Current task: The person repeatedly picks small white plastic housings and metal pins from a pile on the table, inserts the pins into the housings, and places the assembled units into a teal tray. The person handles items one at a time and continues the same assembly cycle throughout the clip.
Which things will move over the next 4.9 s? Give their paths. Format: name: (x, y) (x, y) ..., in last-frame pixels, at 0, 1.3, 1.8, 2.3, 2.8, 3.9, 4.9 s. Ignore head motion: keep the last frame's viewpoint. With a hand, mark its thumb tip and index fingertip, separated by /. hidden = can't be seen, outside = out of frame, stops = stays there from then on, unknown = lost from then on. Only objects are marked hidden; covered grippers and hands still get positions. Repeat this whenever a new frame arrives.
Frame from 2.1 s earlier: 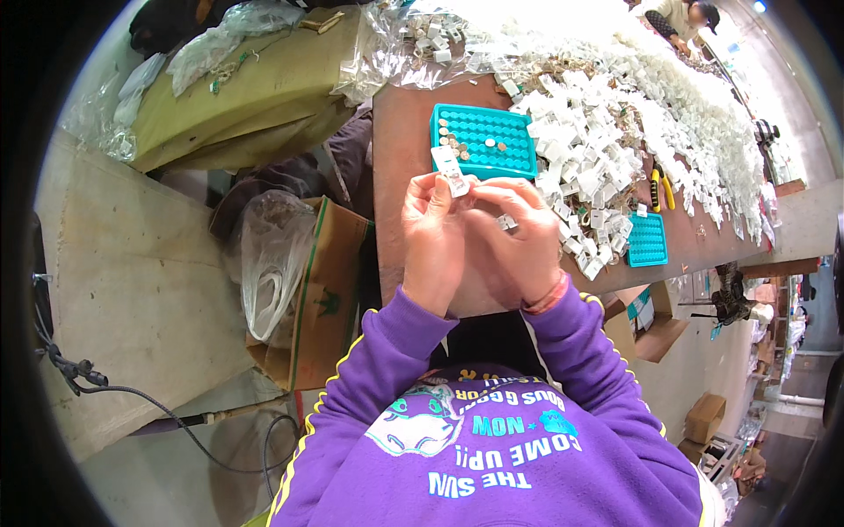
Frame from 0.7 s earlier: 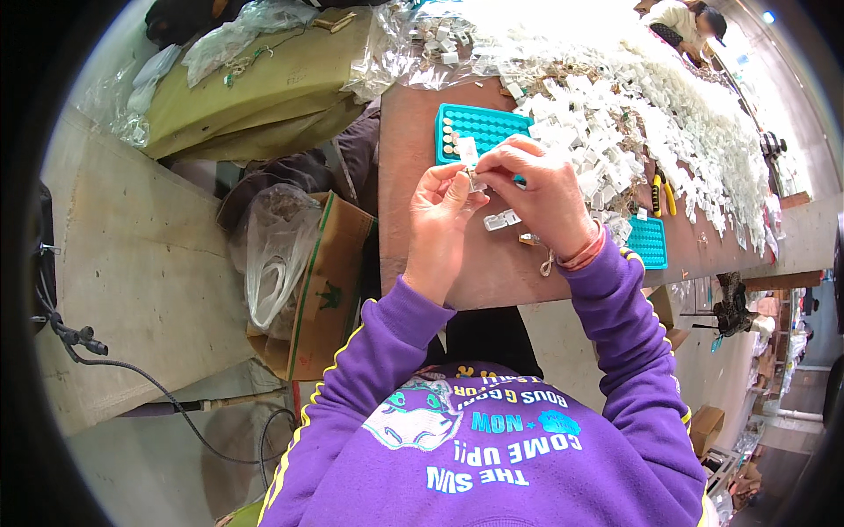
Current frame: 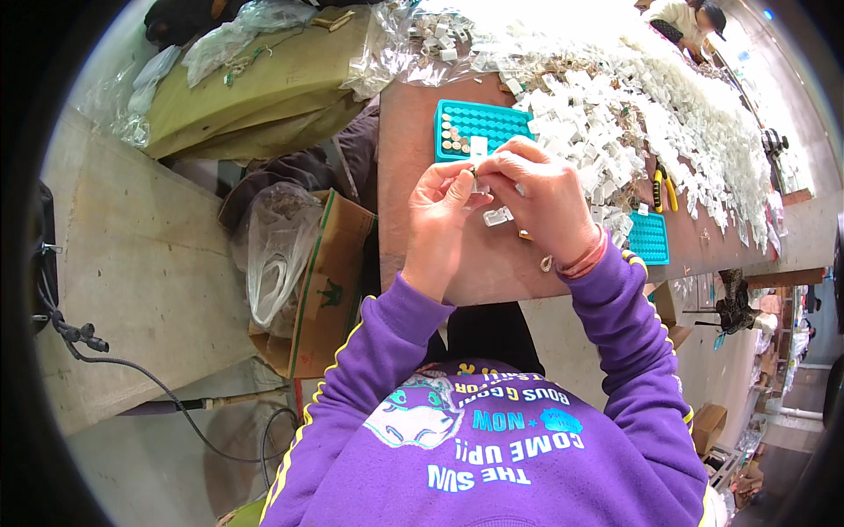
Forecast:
white hinged plastic battery housing: (479, 166) (445, 158) (469, 164) (462, 165) (497, 199) (498, 222) (464, 209)
silver button cell battery: (466, 149) (459, 146) (468, 168) (463, 176) hidden hidden hidden
left hand: (463, 173)/(469, 166) (428, 166)/(436, 161) (453, 170)/(460, 164) (445, 176)/(453, 168) (474, 197)/(490, 188) (475, 206)/(490, 200) (442, 210)/(450, 195)
right hand: (488, 178)/(489, 175) (465, 142)/(467, 139) (476, 170)/(479, 164) (483, 186)/(469, 168) (499, 183)/(490, 179) (502, 234)/(498, 208) (500, 221)/(501, 191)

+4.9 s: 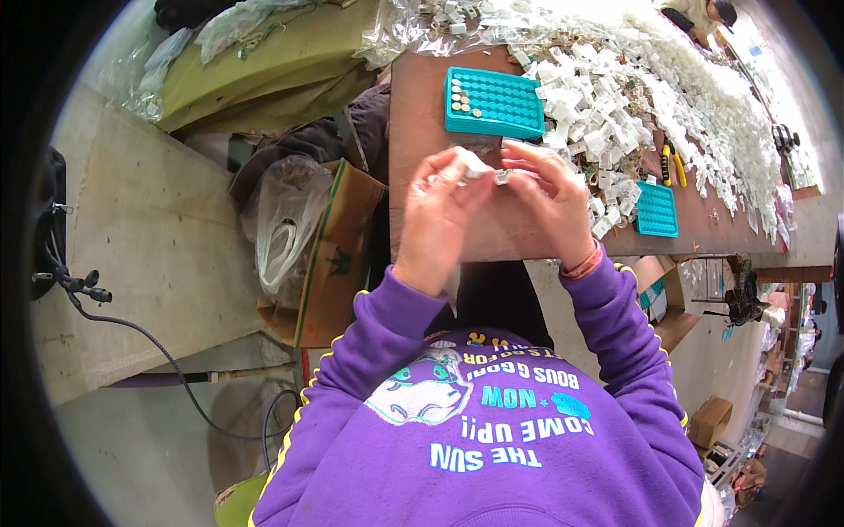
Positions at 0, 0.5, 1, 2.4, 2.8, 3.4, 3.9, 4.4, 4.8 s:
white hinged plastic battery housing: (473, 165) (433, 155) (442, 159) (499, 179) (497, 183) (500, 185) hidden hidden hidden
left hand: (451, 165)/(459, 151) (419, 159)/(417, 147) (432, 164)/(430, 152) (484, 172)/(497, 164) (481, 173)/(496, 164) (489, 185)/(502, 176) (505, 66)/(516, 50) (508, 67)/(528, 56) (525, 38)/(537, 36)
right hand: (509, 177)/(510, 148) (489, 187)/(479, 174) (490, 164)/(492, 161) (516, 177)/(518, 165) (512, 181)/(517, 175) (519, 184)/(516, 173) (575, 246)/(573, 239) (589, 259)/(587, 252) (639, 155)/(639, 147)

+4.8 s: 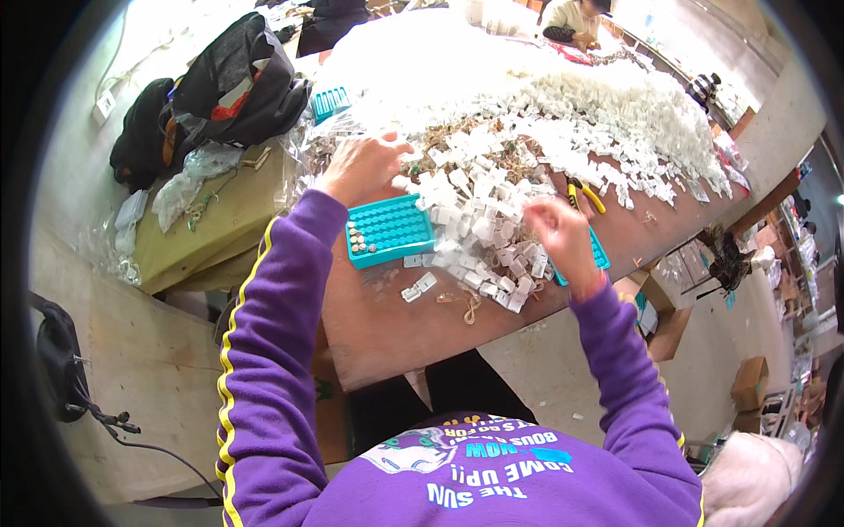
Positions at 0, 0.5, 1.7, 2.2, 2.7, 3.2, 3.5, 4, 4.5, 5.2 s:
white hinged plastic battery housing: hidden (412, 209) (359, 334) (378, 341) (380, 331) (387, 331) (390, 330) (392, 333) (386, 328) (389, 316)
coiled wire with small circuit board: hidden (500, 124) (419, 331) (436, 353) (433, 360) (440, 364) (443, 365) (451, 358) (452, 338) (442, 330)
left hand: (397, 158)/(408, 150) (410, 212)/(420, 189) (390, 315)/(389, 304) (416, 329)/(414, 315) (419, 323)/(418, 304) (424, 328)/(427, 305) (430, 331)/(432, 306) (430, 330)/(431, 308) (424, 322)/(421, 304) (399, 321)/(404, 299)
right hand: (530, 217)/(528, 210) (503, 119)/(499, 113) (447, 345)/(438, 340) (433, 331)/(428, 337) (439, 328)/(428, 332) (444, 334)/(434, 337) (444, 340)/(440, 345) (445, 339)/(440, 346) (450, 332)/(451, 325) (438, 309)/(432, 312)

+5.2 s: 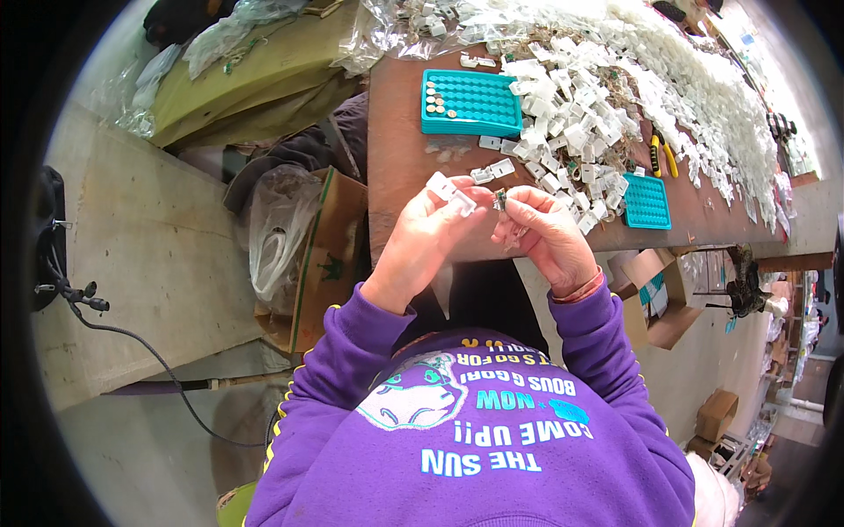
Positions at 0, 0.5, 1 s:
white hinged plastic battery housing: (451, 194) (471, 197) (500, 224)
coiled wire with small circuit board: (509, 227) (500, 239) (506, 286)
left hand: (464, 201)/(471, 181) (479, 219)/(470, 190) (493, 245)/(485, 225)
right hand: (513, 201)/(503, 203) (496, 215)/(490, 218) (499, 240)/(484, 226)

